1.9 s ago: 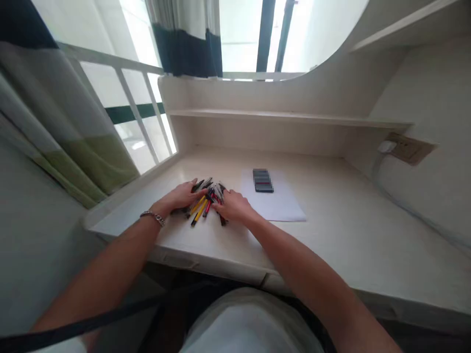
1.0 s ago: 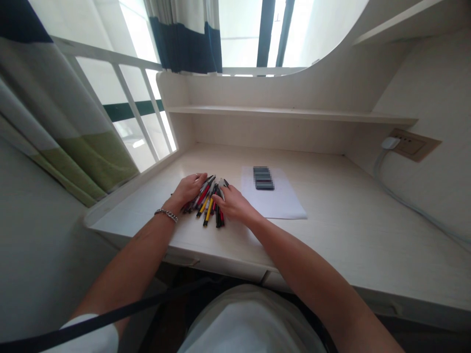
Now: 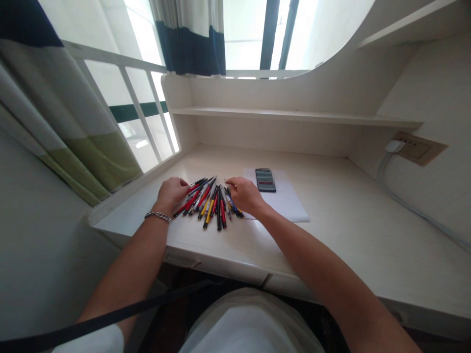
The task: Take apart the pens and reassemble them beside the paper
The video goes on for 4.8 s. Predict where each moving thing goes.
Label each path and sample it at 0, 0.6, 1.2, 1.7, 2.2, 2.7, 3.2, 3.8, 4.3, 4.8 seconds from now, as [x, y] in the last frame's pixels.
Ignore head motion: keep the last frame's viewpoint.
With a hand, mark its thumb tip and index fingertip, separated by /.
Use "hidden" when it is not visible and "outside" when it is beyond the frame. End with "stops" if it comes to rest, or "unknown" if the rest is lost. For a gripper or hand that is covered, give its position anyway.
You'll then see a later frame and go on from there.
white pen barrel: [190, 187] [188, 182] [263, 194] [258, 199] [256, 200] [259, 200] [261, 200] [263, 197] [260, 190] [260, 194]
black pen grip section: [200, 181] [197, 176] [274, 195] [273, 200] [274, 200] [275, 200] [272, 198] [274, 197] [270, 191] [270, 194]
left hand: [191, 188]/[188, 188] [190, 183]/[186, 186] [260, 194]/[259, 195] [257, 202]/[256, 195] [242, 203]/[247, 194] [255, 193]/[258, 191] [264, 201]/[262, 201] [264, 197]/[264, 197] [261, 194]/[260, 194] [260, 195]/[263, 194]
right hand: [231, 184]/[225, 183] [273, 188]/[268, 189] [293, 184]/[286, 184] [280, 197]/[276, 195] [279, 200]/[277, 200] [282, 199]/[279, 197] [277, 200]/[275, 200] [272, 194]/[275, 204] [272, 190]/[270, 191] [272, 196]/[272, 194]

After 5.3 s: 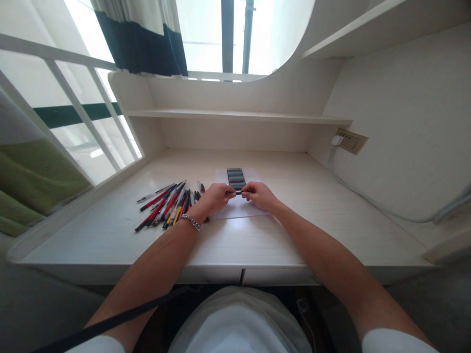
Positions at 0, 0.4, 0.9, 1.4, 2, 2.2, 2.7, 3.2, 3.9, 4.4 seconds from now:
black pen grip section: [239, 192] [240, 193] [240, 193] [241, 193] [242, 192] [241, 192] [242, 191] [250, 189] [238, 194] [240, 193]
left hand: [235, 195]/[236, 196] [235, 195]/[236, 197] [235, 196]/[237, 197] [235, 197]/[238, 194] [234, 196]/[238, 194] [234, 196]/[238, 194] [230, 195]/[234, 194] [226, 193]/[230, 192] stops
right hand: [242, 195]/[242, 195] [242, 191]/[243, 198] [242, 192]/[243, 197] [242, 194]/[243, 196] [242, 195]/[242, 193] [241, 195]/[240, 195] [246, 192]/[243, 191] [252, 191]/[248, 187] [241, 193]/[238, 190] [242, 189]/[239, 190]

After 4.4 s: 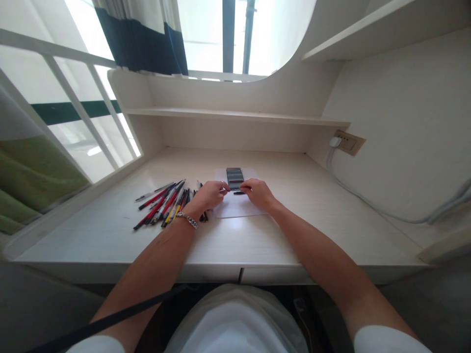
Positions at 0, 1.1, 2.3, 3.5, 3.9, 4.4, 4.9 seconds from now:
thin ink refill: [235, 189] [238, 189] [241, 200] hidden [242, 197] stops
left hand: [225, 191]/[229, 191] [226, 193]/[230, 191] [225, 192]/[230, 188] [236, 197]/[237, 196] [227, 192]/[230, 191] [229, 195]/[234, 192] [232, 196]/[234, 192]
right hand: [242, 188]/[239, 189] [244, 188]/[241, 188] [250, 200]/[248, 201] [239, 197]/[235, 197] [242, 199]/[237, 198] [241, 194]/[237, 192] [246, 192]/[243, 192]

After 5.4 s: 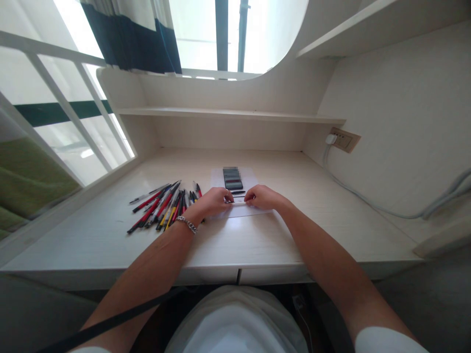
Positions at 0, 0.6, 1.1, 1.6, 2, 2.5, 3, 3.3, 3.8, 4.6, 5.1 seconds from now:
white pen barrel: [238, 203] [236, 204] [237, 196] [227, 188] [229, 189] [231, 191] [230, 188] [229, 187] [226, 184] stops
thin ink refill: [238, 197] [238, 197] [238, 197] [238, 197] [238, 197] [238, 197] [238, 197] [238, 197] [236, 198] [237, 199] [240, 183]
left hand: [231, 205]/[233, 203] [210, 190]/[218, 185] [235, 195]/[236, 195] [228, 191]/[227, 191] [231, 192]/[229, 193] [233, 196]/[232, 195] unknown
right hand: [248, 203]/[245, 203] [254, 194]/[249, 193] [246, 199]/[245, 199] [239, 201]/[238, 201] [242, 189]/[240, 190] [240, 188]/[237, 188] [237, 188]/[234, 186] [241, 190]/[239, 190] [242, 196]/[242, 196] [240, 196]/[238, 196] [248, 181]/[244, 182]

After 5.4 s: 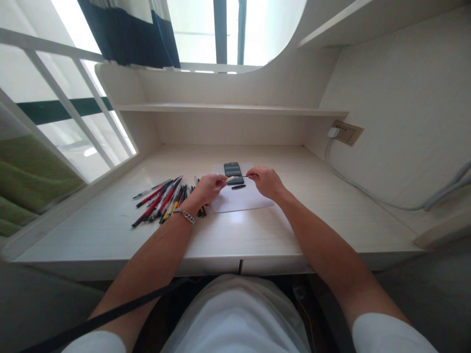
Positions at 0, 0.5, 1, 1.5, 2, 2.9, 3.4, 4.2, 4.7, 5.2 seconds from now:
black pen grip section: [238, 186] [238, 186] [238, 186] [238, 186] [238, 186] [238, 186] [238, 186] [238, 186] [236, 186] [253, 173]
right hand: [251, 174]/[246, 176] [241, 180]/[238, 181] [249, 163]/[247, 159] [240, 188]/[239, 188] [242, 186]/[241, 188] [252, 173]/[248, 173] [251, 173]/[247, 173] [241, 185]/[238, 183] [240, 187]/[239, 185] [255, 175]/[251, 174]

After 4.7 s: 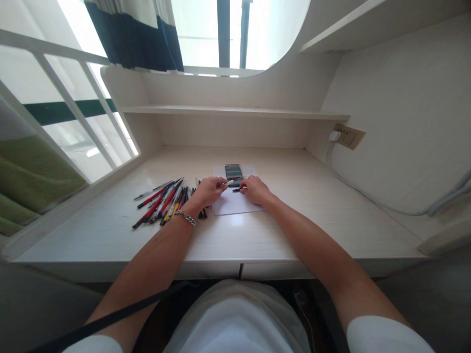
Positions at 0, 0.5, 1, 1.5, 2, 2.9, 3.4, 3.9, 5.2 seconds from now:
white pen barrel: [227, 182] [227, 183] [227, 183] [227, 183] [228, 185] [233, 187] stops
black pen grip section: [238, 189] [255, 176] [253, 177] [254, 177] [250, 180] [244, 185] stops
right hand: [241, 190]/[240, 188] [256, 178]/[253, 177] [256, 177]/[252, 177] [256, 178]/[253, 177] [255, 180]/[251, 179] [246, 184]/[244, 186] [244, 186]/[243, 183] [244, 185]/[243, 185] [244, 188]/[241, 190]

